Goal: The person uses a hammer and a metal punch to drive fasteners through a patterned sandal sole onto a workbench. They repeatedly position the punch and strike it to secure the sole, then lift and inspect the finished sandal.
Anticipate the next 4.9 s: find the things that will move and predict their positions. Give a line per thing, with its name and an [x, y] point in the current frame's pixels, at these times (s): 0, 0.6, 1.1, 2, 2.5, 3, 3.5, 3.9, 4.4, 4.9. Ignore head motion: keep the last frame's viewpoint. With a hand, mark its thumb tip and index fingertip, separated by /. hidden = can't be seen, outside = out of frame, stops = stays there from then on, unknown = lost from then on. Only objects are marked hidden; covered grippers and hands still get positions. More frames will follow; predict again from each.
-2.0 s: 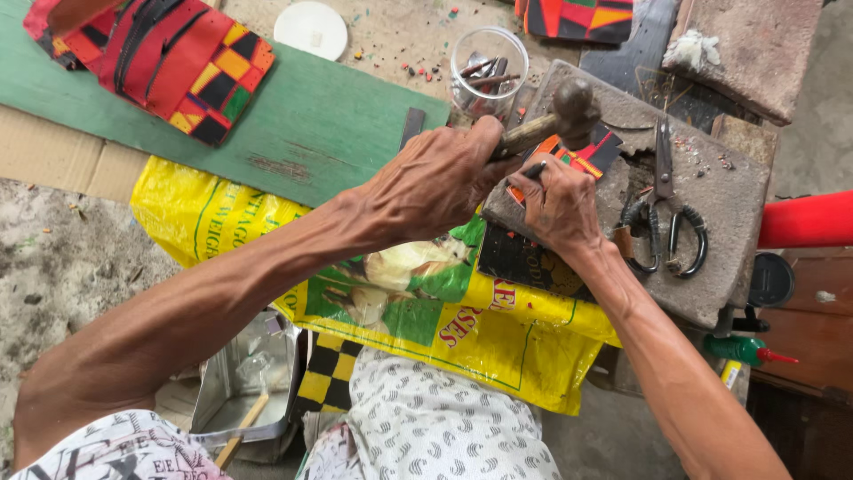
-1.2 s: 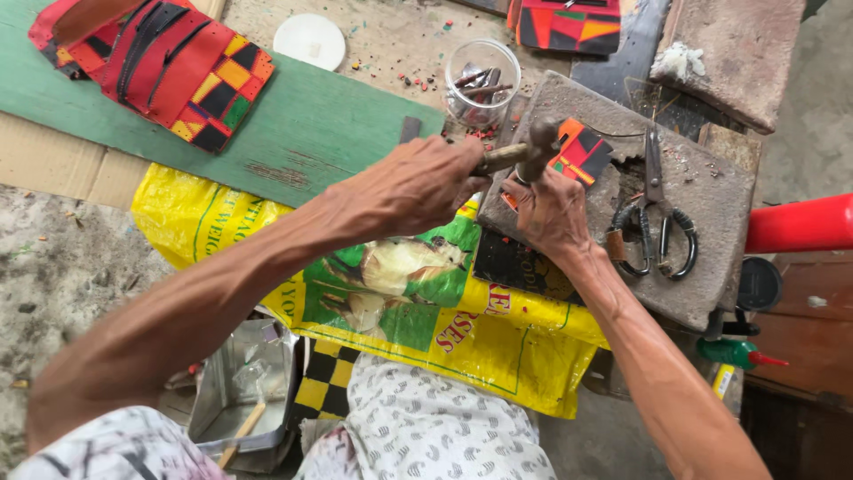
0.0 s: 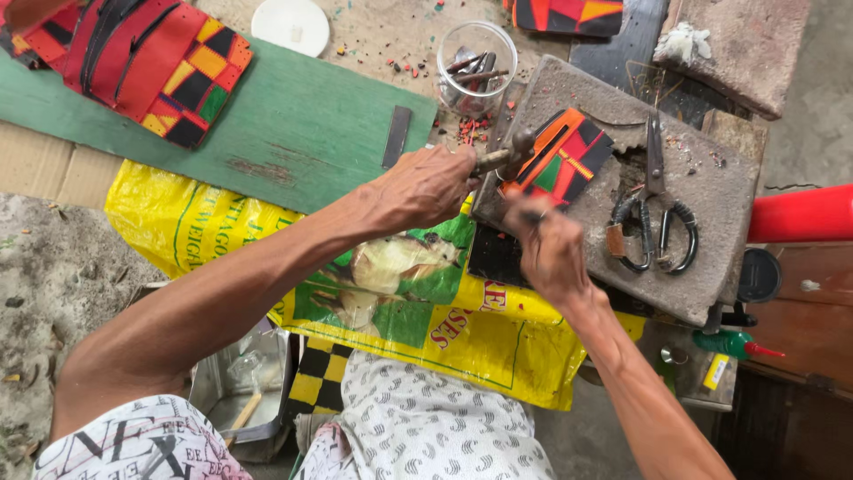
ball-peen hammer with wooden handle: [488, 161] [488, 159] [489, 158] [538, 137] [519, 168] [521, 171] [481, 177] [484, 173] stops
slim metal punch: [529, 216] [545, 179] [542, 176] [538, 177] [540, 179] [541, 181] [543, 183] [556, 167] [555, 183] [552, 186]
left hand: [469, 178]/[456, 168] [471, 177]/[457, 166] [463, 177]/[454, 169] [526, 162]/[494, 155] [510, 188]/[479, 175] [530, 175]/[503, 162] [465, 198]/[451, 189] [455, 197]/[446, 187] [459, 192]/[448, 179] [461, 192]/[448, 182]
right hand: [515, 210]/[517, 212] [531, 175]/[536, 181] [528, 176]/[533, 180] [521, 181]/[533, 184] [521, 182]/[537, 183] [519, 186]/[532, 183] [529, 185]/[540, 185] [537, 165]/[546, 176] [538, 181]/[541, 186] [533, 183]/[539, 188]

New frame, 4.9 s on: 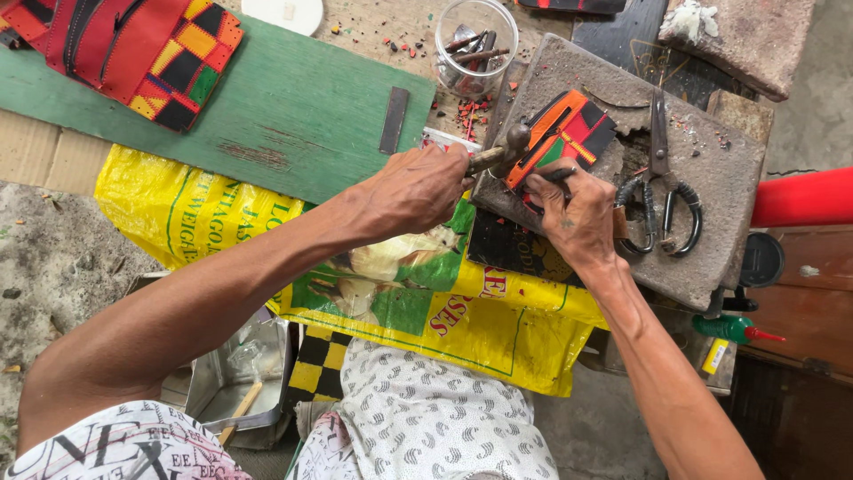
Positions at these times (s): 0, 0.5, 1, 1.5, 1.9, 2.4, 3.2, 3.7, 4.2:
ball-peen hammer with wooden handle: [482, 160] [555, 153] [533, 169] [514, 144] [511, 148] [498, 176] [502, 124] [538, 169] [578, 95]
slim metal punch: [553, 176] [548, 181] [555, 178] [561, 174] [557, 173] [577, 176] [558, 181] [546, 185] [545, 181]
left hand: [459, 183]/[446, 172] [547, 177]/[512, 163] [533, 192]/[507, 175] [502, 172]/[476, 158] [502, 176]/[473, 160] [484, 187]/[463, 181] [496, 150]/[461, 143] [534, 185]/[500, 175] [567, 142]/[529, 132]
right hand: [533, 174]/[539, 178] [528, 183]/[537, 181] [527, 185]/[537, 185] [543, 173]/[546, 176] [539, 176]/[544, 173] [558, 175]/[557, 179] [539, 179]/[546, 184] [533, 184]/[534, 173] [526, 185]/[539, 187]

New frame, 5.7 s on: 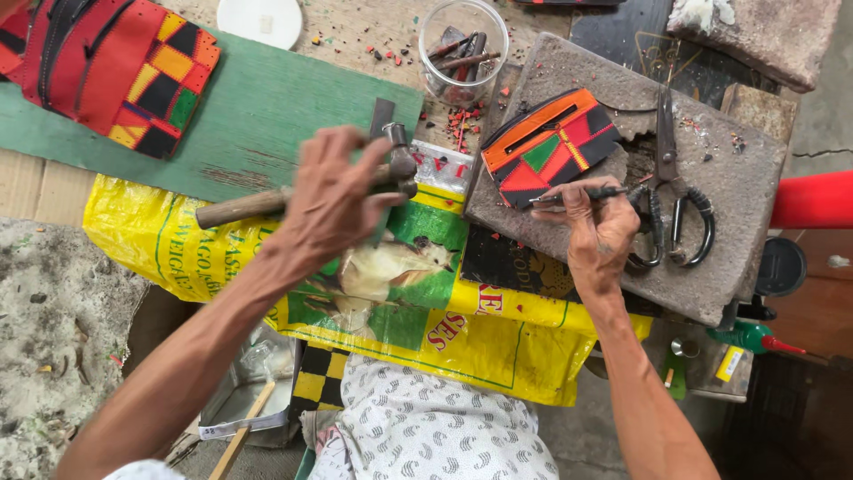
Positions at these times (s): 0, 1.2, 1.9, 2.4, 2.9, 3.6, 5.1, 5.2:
ball-peen hammer with wooden handle: [320, 192] [312, 190] [312, 190] [312, 190] [321, 182] [468, 169] [473, 169] [478, 176]
slim metal punch: [578, 196] [554, 270] [543, 190] [541, 185] [537, 188] [534, 190] [532, 178] [546, 181]
patchwork leather piece with orange slotted strip: [549, 148] [553, 147] [549, 140] [537, 167] stops
left hand: [396, 203]/[385, 149] [498, 168]/[485, 145] [489, 159]/[479, 137] [464, 139]/[466, 95] [365, 193]/[351, 155] [468, 197]/[449, 189] [454, 191]/[440, 178] [445, 195]/[434, 183]
right hand: [571, 186]/[567, 191] [546, 257]/[533, 267] [537, 185]/[535, 187] [525, 185]/[526, 190] [521, 185]/[525, 187] [511, 190]/[522, 194] [514, 184]/[529, 186] [518, 175]/[536, 178]

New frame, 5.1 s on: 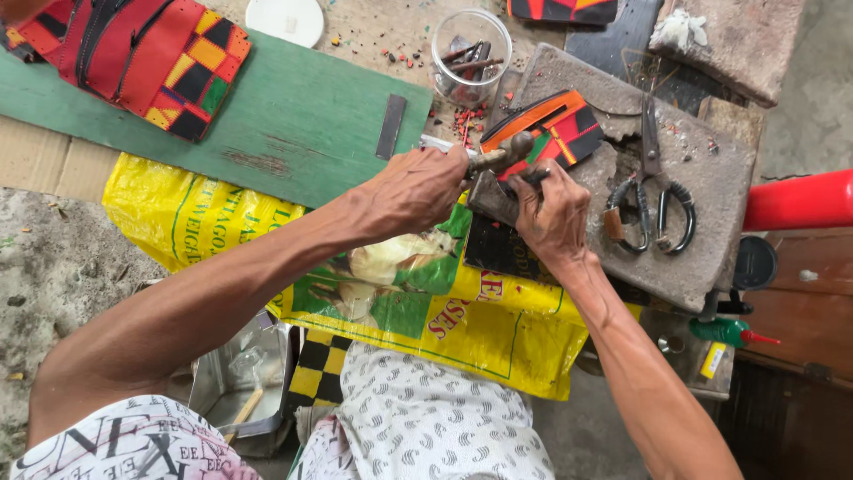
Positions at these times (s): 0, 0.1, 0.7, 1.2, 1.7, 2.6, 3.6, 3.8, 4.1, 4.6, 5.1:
ball-peen hammer with wooden handle: [480, 163] [483, 171] [471, 141] [451, 115] [497, 126] [570, 118] [476, 139] [472, 120] [477, 123] [522, 153] [559, 99]
left hand: [462, 185]/[448, 173] [452, 190]/[442, 179] [467, 161]/[443, 165] [451, 140]/[422, 143] [485, 158]/[462, 153] [553, 165]/[525, 144] [471, 161]/[443, 160] [463, 145]/[435, 144] [468, 149]/[446, 138] [522, 174]/[482, 163] [540, 143]/[510, 136]

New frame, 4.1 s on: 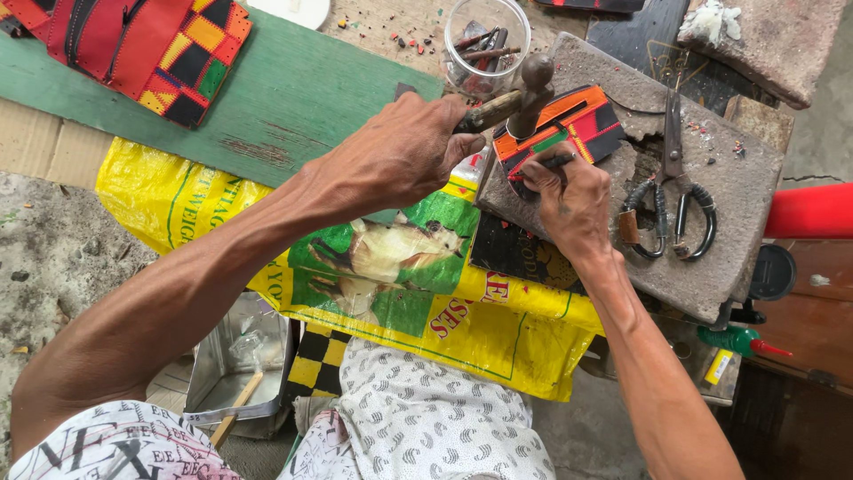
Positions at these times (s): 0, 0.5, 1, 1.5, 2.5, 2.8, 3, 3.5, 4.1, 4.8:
ball-peen hammer with wooden handle: [490, 112] [539, 147] [587, 90] [588, 78] [326, 175] [316, 178] stops
slim metal punch: [550, 163] [544, 166] [544, 161] [538, 168] [557, 154] [482, 253] [556, 229] [581, 189] [550, 180] [546, 181]
patchwork leather piece with orange slotted strip: [560, 135] [560, 135] [560, 135] [560, 135] [560, 135] [560, 135] [552, 120] [554, 125] [546, 117] [545, 121]
left hand: [480, 140]/[455, 127] [538, 169]/[494, 156] [562, 138]/[527, 129] [553, 125]/[517, 118] [366, 174]/[354, 148] [502, 145]/[486, 113] [511, 156]/[498, 118] [503, 154]/[494, 130] [502, 143]/[487, 116] [501, 145]/[480, 129]
right hand: [527, 161]/[533, 168] [526, 162]/[529, 166] [527, 168]/[531, 167] [521, 168]/[529, 171] [547, 146]/[546, 162] [488, 251]/[471, 258] [554, 225]/[536, 235] [579, 181]/[574, 182] [542, 175]/[541, 178] [526, 174]/[531, 174]

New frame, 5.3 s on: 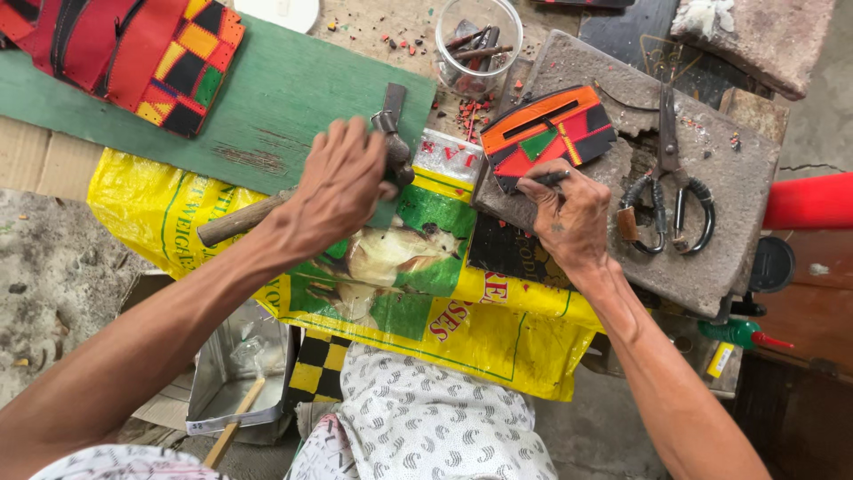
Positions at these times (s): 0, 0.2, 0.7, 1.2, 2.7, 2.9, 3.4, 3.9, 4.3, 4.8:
ball-peen hammer with wooden handle: [320, 189] [318, 189] [555, 189] [529, 210] [469, 151] [469, 133] [587, 108] [508, 135] [508, 135] [637, 54]
slim metal punch: [545, 179] [544, 180] hidden hidden [542, 168] [541, 168] [526, 171] [535, 171] [545, 163] hidden
left hand: [388, 183]/[374, 153] [379, 179]/[358, 166] [540, 210]/[510, 188] [549, 196]/[513, 173] [475, 164]/[445, 172] [476, 146]/[452, 145] [566, 145]/[529, 120] [484, 165]/[460, 154] [486, 163]/[459, 142] [617, 115]/[582, 93]
right hand: [520, 174]/[532, 176] [521, 176]/[529, 179] [525, 187]/[540, 194] [518, 189]/[529, 198] [529, 167]/[531, 170] [526, 165]/[531, 168] [511, 170]/[521, 174] [513, 172]/[529, 171] [526, 163]/[531, 164] [519, 176]/[524, 167]

